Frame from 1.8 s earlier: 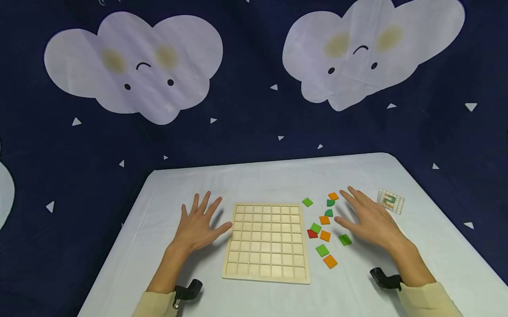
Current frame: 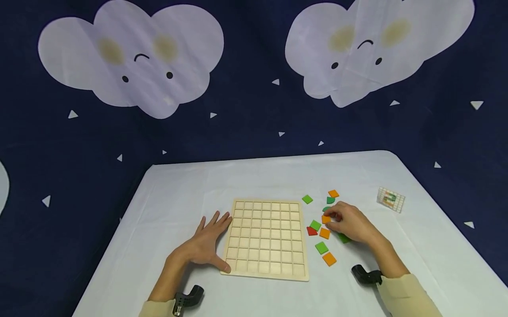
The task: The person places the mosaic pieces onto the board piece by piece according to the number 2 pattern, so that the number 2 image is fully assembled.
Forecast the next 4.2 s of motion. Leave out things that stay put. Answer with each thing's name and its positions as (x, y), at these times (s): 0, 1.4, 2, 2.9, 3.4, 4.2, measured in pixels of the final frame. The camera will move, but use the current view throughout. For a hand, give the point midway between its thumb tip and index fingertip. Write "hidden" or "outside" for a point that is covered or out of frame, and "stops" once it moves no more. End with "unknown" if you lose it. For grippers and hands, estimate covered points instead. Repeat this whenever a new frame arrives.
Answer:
orange square tile: (326, 219) (316, 214) (307, 213) (292, 210) (282, 209) (265, 210)
right hand: (326, 221) (315, 216) (307, 214) (292, 212) (282, 210) (264, 211)

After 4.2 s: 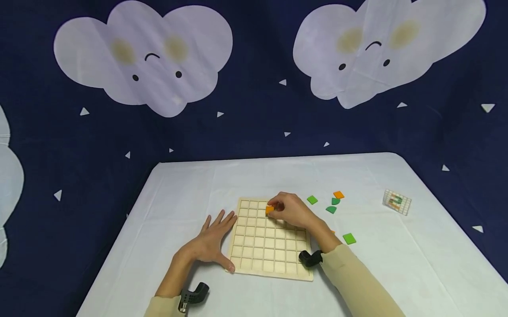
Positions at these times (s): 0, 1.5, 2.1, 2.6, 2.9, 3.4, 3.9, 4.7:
right hand: (269, 211) (262, 214) (270, 212) (282, 209) (291, 207) (301, 206) (308, 205) (312, 199)

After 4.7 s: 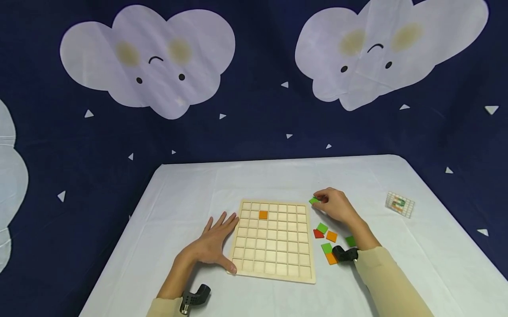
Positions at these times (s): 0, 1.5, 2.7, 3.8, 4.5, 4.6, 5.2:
light green square tile: (314, 201) (305, 202) (290, 206) (276, 213) (273, 216) stops
right hand: (314, 201) (306, 203) (290, 207) (276, 214) (272, 216) (272, 217) (279, 213)

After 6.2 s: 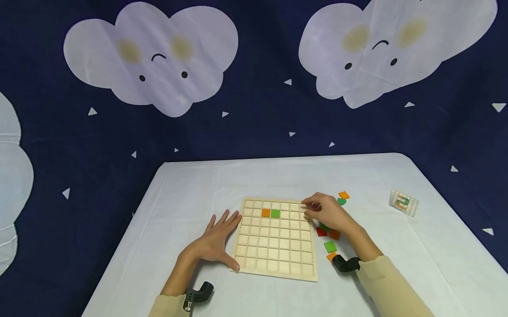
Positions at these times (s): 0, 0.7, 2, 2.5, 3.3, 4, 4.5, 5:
dark green quarter-circle tile: hidden hidden (336, 210) (335, 210) (332, 208) (323, 205) (317, 206) (311, 205)
right hand: (304, 209) (321, 205) (337, 210) (335, 211) (330, 209) (321, 207) (315, 207) (310, 206)

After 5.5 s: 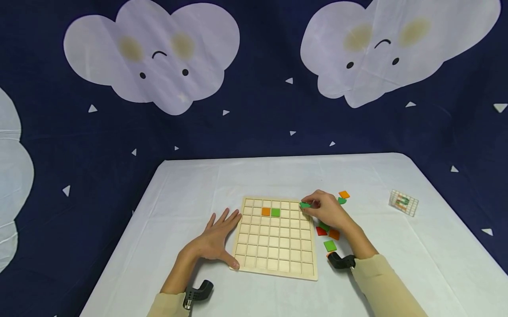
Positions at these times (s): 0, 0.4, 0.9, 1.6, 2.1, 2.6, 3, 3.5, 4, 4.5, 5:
dark green quarter-circle tile: (305, 205) (300, 207) (294, 207) (289, 211) (286, 212) stops
right hand: (303, 207) (298, 208) (292, 209) (288, 213) (286, 213) (285, 215) (285, 214) (295, 210) (305, 212) (316, 214) (326, 218)

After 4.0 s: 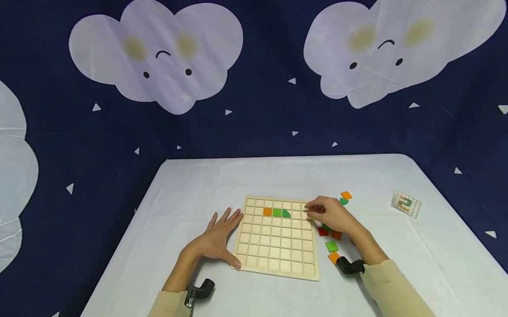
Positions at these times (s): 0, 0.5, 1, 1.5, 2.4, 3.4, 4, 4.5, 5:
light green square tile: (326, 227) (326, 227) (326, 227) (326, 227) (329, 223) (317, 220) (310, 218) (302, 219) (292, 219)
right hand: (307, 212) (318, 215) (328, 218) (327, 224) (329, 224) (317, 220) (310, 220) (300, 220) (291, 220)

